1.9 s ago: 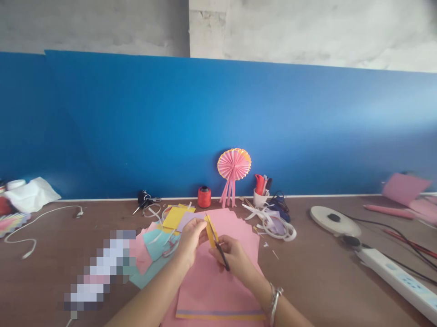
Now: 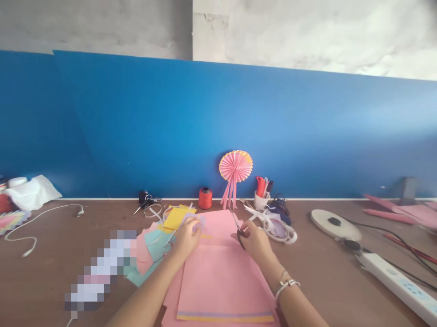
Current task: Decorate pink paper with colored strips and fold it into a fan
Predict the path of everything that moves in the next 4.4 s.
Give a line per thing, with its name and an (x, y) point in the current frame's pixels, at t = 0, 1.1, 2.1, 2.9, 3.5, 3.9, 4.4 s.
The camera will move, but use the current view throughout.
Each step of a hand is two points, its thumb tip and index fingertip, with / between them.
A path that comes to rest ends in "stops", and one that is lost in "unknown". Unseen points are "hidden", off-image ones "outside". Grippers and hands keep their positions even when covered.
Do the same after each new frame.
black-handled scissors: (239, 231) (210, 222) stops
yellow paper strip: hidden (186, 214) (203, 218) (199, 215) hidden hidden hidden
left hand: (199, 227)/(203, 223) (183, 215)/(185, 208) (198, 217)/(198, 208) (198, 219)/(199, 209) (200, 218)/(196, 207) (195, 215)/(196, 223) (200, 224)/(197, 230)
right hand: (236, 235)/(241, 233) (225, 228)/(213, 227) (211, 227)/(210, 230) (226, 226)/(225, 232) (216, 229)/(218, 234) (217, 234)/(221, 238) (217, 235)/(220, 239)

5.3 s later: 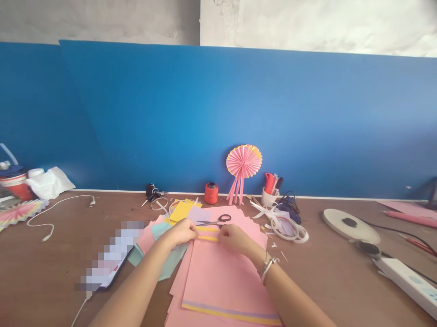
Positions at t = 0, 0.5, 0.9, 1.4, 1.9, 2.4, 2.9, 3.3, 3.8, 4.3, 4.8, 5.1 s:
left hand: (199, 238)/(195, 238) (196, 241)/(196, 240) (198, 239)/(195, 239) (194, 241)/(194, 239) (194, 241)/(195, 240) stops

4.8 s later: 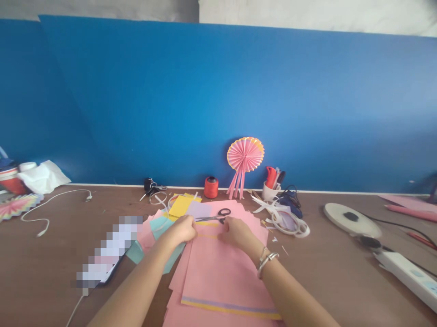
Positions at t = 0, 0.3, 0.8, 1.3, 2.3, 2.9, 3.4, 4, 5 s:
black-handled scissors: (216, 217) (216, 217) (216, 217) (220, 217) (222, 213) (236, 203) (223, 207) (221, 223) (222, 224)
yellow paper strip: (208, 223) (208, 223) (208, 223) hidden hidden (219, 201) (207, 204) (196, 200) (197, 201)
left hand: (190, 239)/(193, 235) (190, 237)/(194, 233) (185, 230)/(192, 228) (214, 232)/(220, 234) (206, 223)/(210, 224) (211, 212)/(212, 212) (205, 203)/(205, 207) (199, 203)/(200, 203) (199, 204)/(200, 203)
right hand: (228, 238)/(227, 236) (232, 237)/(229, 237) (231, 220)/(228, 227) (231, 222)/(227, 222) (224, 221)/(218, 211) (233, 207)/(234, 198) (220, 216)/(222, 205) (219, 232)/(219, 228) (220, 233)/(220, 228)

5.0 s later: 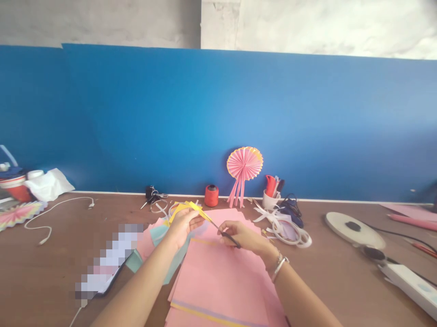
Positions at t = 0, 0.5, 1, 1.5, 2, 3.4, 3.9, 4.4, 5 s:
yellow paper strip: (197, 209) (197, 209) (198, 209) (198, 209) (198, 208) (209, 217) stops
left hand: (200, 212)/(201, 211) (200, 212)/(201, 211) (200, 211)/(200, 211) (200, 213)/(200, 213) (201, 212)/(201, 213) (208, 215)/(207, 217) (204, 212)/(203, 214) (208, 215)/(207, 217) (209, 216)/(205, 219)

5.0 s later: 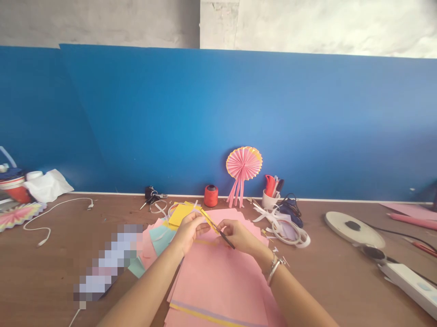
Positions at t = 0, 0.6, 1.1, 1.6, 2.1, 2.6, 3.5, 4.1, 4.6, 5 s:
black-handled scissors: (219, 231) (235, 225) stops
yellow paper strip: (207, 217) (201, 214) (215, 226) (217, 229) (223, 241) (223, 245) stops
left hand: (208, 216)/(204, 219) (198, 215)/(199, 211) (207, 220)/(211, 217) (201, 216)/(200, 219) (194, 224)/(199, 214) (210, 242)/(214, 243) stops
right hand: (218, 242)/(218, 237) (240, 231)/(240, 226) (222, 220)/(218, 219) (229, 233)/(230, 236) (236, 239)/(240, 244) (236, 243)/(238, 249) stops

